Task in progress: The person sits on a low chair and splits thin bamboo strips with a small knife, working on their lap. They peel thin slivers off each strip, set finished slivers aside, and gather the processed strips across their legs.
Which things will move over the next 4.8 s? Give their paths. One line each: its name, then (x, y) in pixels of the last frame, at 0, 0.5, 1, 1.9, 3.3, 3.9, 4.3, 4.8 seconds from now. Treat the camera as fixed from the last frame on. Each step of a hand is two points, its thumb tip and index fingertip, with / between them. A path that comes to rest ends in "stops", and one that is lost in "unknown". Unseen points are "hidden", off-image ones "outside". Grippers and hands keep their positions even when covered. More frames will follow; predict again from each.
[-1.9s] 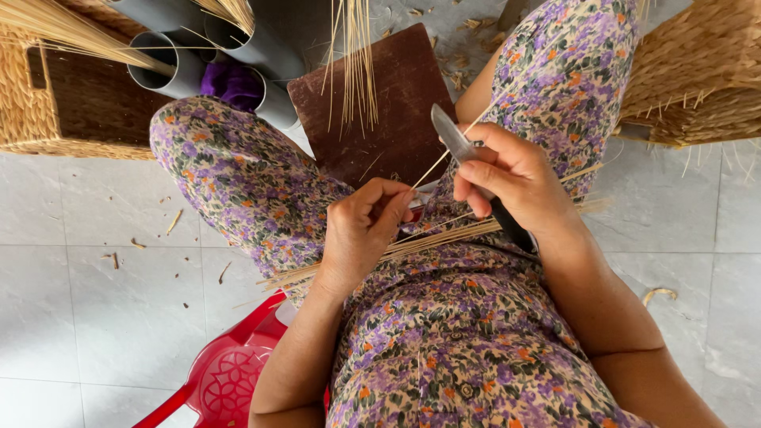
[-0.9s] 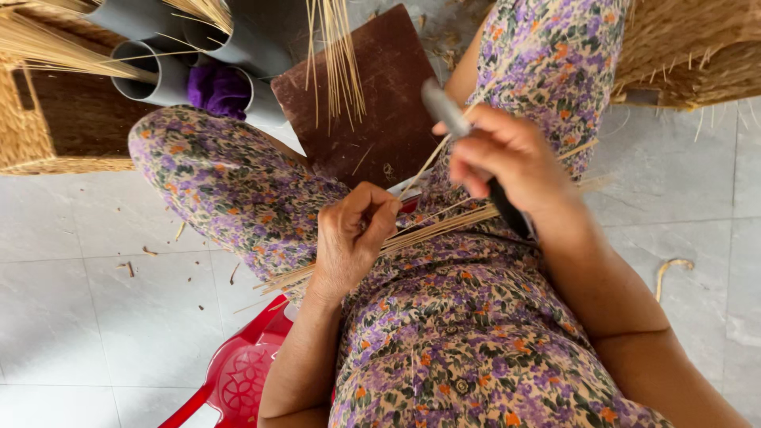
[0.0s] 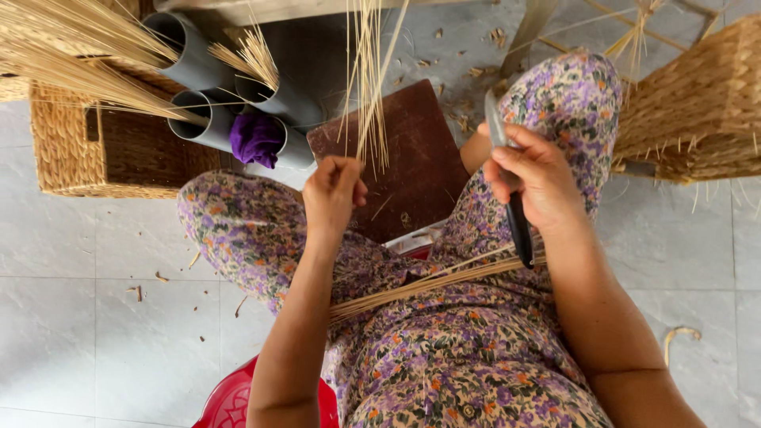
small black-handled knife: (509, 181) (494, 190) (498, 193) (572, 134) outside (385, 42) (370, 24) (364, 19)
thin bamboo strip: (383, 71) (346, 47) hidden hidden hidden hidden hidden hidden
thin bamboo strip: hidden hidden hidden (365, 156) outside outside outside outside
left hand: (354, 164)/(358, 171) (357, 133)/(341, 129) (450, 281)/(446, 273) (355, 194)/(364, 193) (259, 70)/(265, 69) (303, 37)/(306, 40) (315, 28)/(315, 27) (307, 33)/(305, 35)
right hand: (500, 153)/(485, 132) (481, 157)/(465, 141) (487, 159)/(473, 143) (567, 107)/(543, 82) outside (349, 4)/outside (345, 0)/outside (340, 0)/outside

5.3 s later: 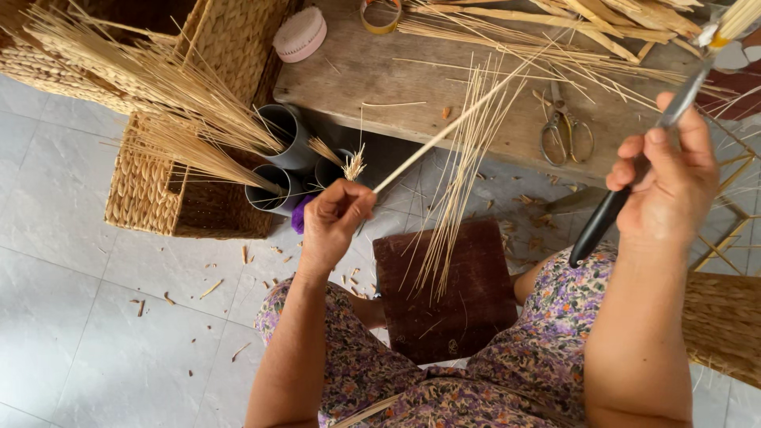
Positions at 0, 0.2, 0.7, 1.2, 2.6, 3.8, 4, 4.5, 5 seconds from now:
small black-handled knife: (639, 164) (523, 218) (510, 206) (535, 190) (483, 230) (525, 208) (462, 244) (522, 200) (472, 245)
thin bamboo strip: (458, 121) (457, 126) (533, 128) (550, 133) (545, 120) (553, 138) (525, 140) (523, 145) (504, 143)
left hand: (373, 198)/(372, 199) (390, 195)/(389, 196) (399, 207)/(399, 207) (404, 217)/(403, 218) (419, 213)/(416, 210) (416, 224)/(416, 228) (415, 224)/(419, 230) (412, 227)/(419, 236) (416, 224)/(421, 226)
right hand: (643, 128)/(654, 101) (512, 190)/(506, 152) (491, 183)/(486, 154) (525, 168)/(519, 144) (465, 207)/(457, 180) (507, 183)/(499, 151) (446, 228)/(433, 197) (504, 181)/(496, 156) (452, 225)/(439, 200)

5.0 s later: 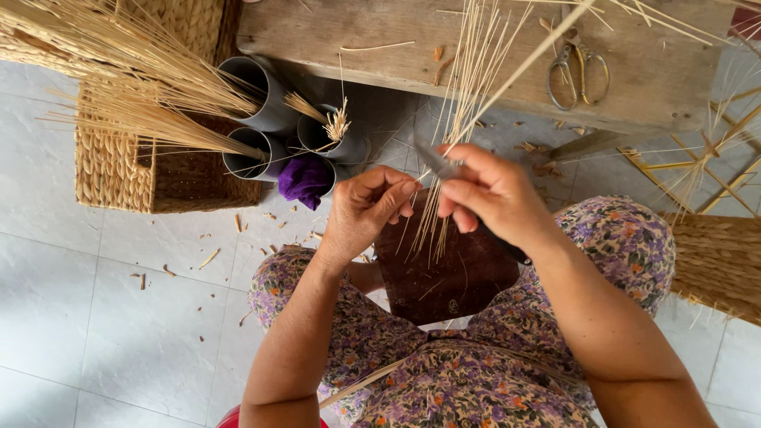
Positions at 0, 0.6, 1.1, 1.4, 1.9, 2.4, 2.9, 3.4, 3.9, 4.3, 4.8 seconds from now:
small black-handled knife: (471, 204) (481, 195) (467, 200) (466, 197) (497, 178) (460, 204) (562, 125) (548, 112) (455, 169) (579, 132) (565, 158)
thin bamboo strip: (505, 87) (504, 89) (487, 88) (479, 86) (485, 91) (482, 83) (508, 106) (486, 91) (505, 48) (531, 97) (497, 84)
left hand: (410, 186)/(415, 187) (403, 185)/(411, 189) (400, 183)/(408, 185) (400, 181)/(406, 182) (400, 185)/(406, 186) (404, 182)/(415, 175) (422, 169)/(434, 165) (402, 155)/(408, 145) (407, 167)/(416, 160) (361, 191)/(373, 190) (382, 182)/(395, 180)
right hand: (449, 184)/(434, 157) (459, 174)/(443, 142) (446, 185)/(438, 135) (445, 180)/(462, 109) (485, 154)/(489, 110) (444, 191)/(433, 149) (556, 100)/(556, 83) (533, 83)/(530, 62) (443, 144)/(433, 120) (579, 103)/(577, 69) (560, 131)/(565, 78)

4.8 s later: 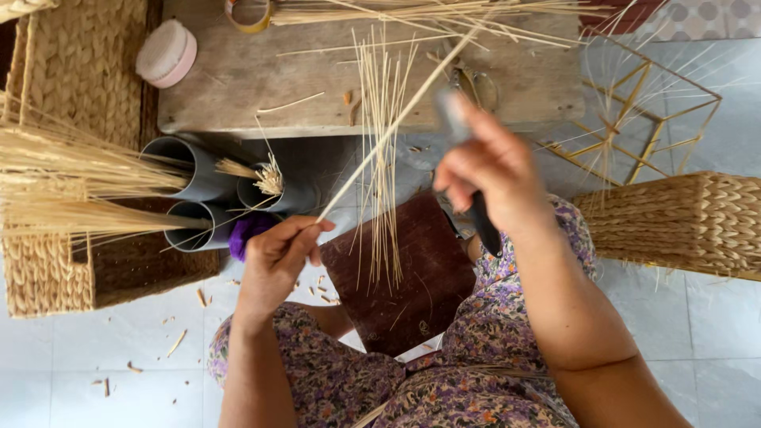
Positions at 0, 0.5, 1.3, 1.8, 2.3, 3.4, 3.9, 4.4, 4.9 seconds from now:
small black-handled knife: (470, 174) (465, 168) (457, 187) (447, 181) (467, 162) (554, 127) (524, 142) (516, 147) (513, 186)
thin bamboo strip: (398, 121) (457, 125) (414, 132) (411, 129) (418, 132) (338, 118) (361, 127) hidden hidden
left hand: (316, 231)/(329, 226) (323, 246)/(336, 243) (313, 240)/(326, 237) (315, 238)/(327, 235) (314, 240)/(325, 237) (349, 196)/(353, 187) (368, 189)/(356, 176) (440, 333)/(441, 322) (438, 391)/(435, 387)
right hand: (457, 152)/(449, 106) (451, 146)/(438, 126) (444, 169)/(434, 123) (429, 163)/(437, 112) (461, 137)/(469, 97) (571, 90)/(577, 67) (539, 100)/(537, 73) (524, 102)/(517, 84) (518, 140)/(507, 124)

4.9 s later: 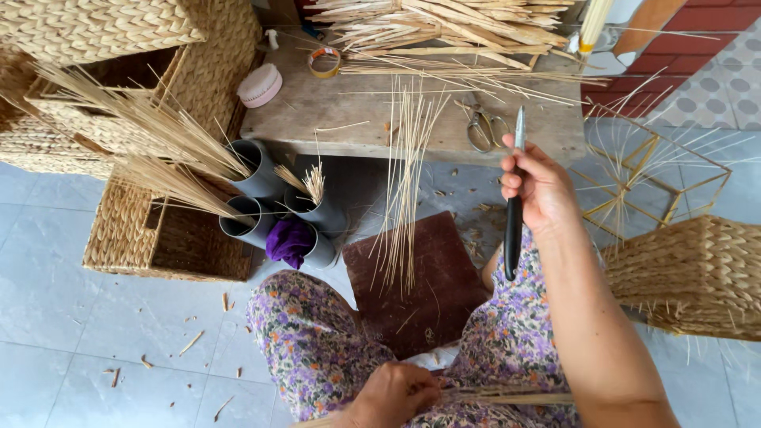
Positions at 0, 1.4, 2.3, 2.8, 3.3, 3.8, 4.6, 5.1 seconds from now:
small black-handled knife: (515, 194) (567, 363) (515, 411) (492, 408) (492, 408) (581, 356) (489, 415) (490, 419)
thin bamboo strip: hidden (492, 354) (451, 351) (476, 357) (478, 355) (436, 382) (474, 364) (489, 360)
left hand: (433, 393)/(431, 390) (392, 427)/(396, 421) (409, 407)/(410, 398) (380, 400)/(386, 395) outside/(409, 413) outside outside/(414, 417) (408, 405)/(408, 401)
right hand: (519, 153)/(510, 141) (557, 343)/(546, 317) (497, 395)/(476, 342) (481, 398)/(462, 350) (480, 397)/(462, 347) (586, 332)/(581, 290) (478, 408)/(457, 347) (480, 406)/(459, 357)

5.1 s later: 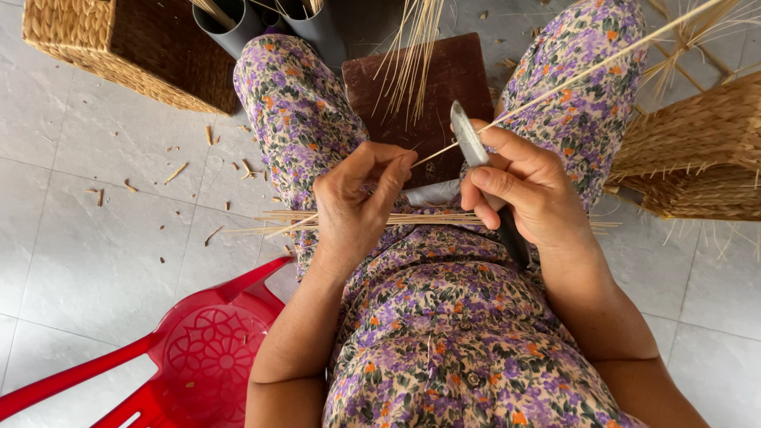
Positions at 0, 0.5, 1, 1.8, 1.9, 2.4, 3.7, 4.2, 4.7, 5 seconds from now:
small black-handled knife: (489, 185) (556, 153) (495, 173) (568, 149) (533, 168) (488, 183) (513, 173) (558, 155) (571, 151) (649, 139)
thin bamboo strip: (505, 117) (547, 94) (517, 102) (295, 105) (343, 133) (442, 167) (386, 217) (378, 231) (390, 227) (385, 206)
left hand: (405, 160)/(405, 158) (201, 156)/(194, 153) (425, 136)/(449, 107) (292, 100)/(317, 84) (337, 117)/(366, 111) (413, 195)/(428, 211) (367, 229)/(378, 244) (364, 239)/(376, 253) (373, 241)/(383, 255) (370, 224)/(384, 236)
right hand: (482, 172)/(469, 123) (564, 130)/(559, 71) (487, 151)/(474, 101) (579, 115)/(578, 78) (531, 142)/(533, 84) (475, 167)/(457, 138) (502, 149)/(480, 135) (564, 124)/(546, 91) (585, 118)/(587, 75) (677, 106)/(701, 58)

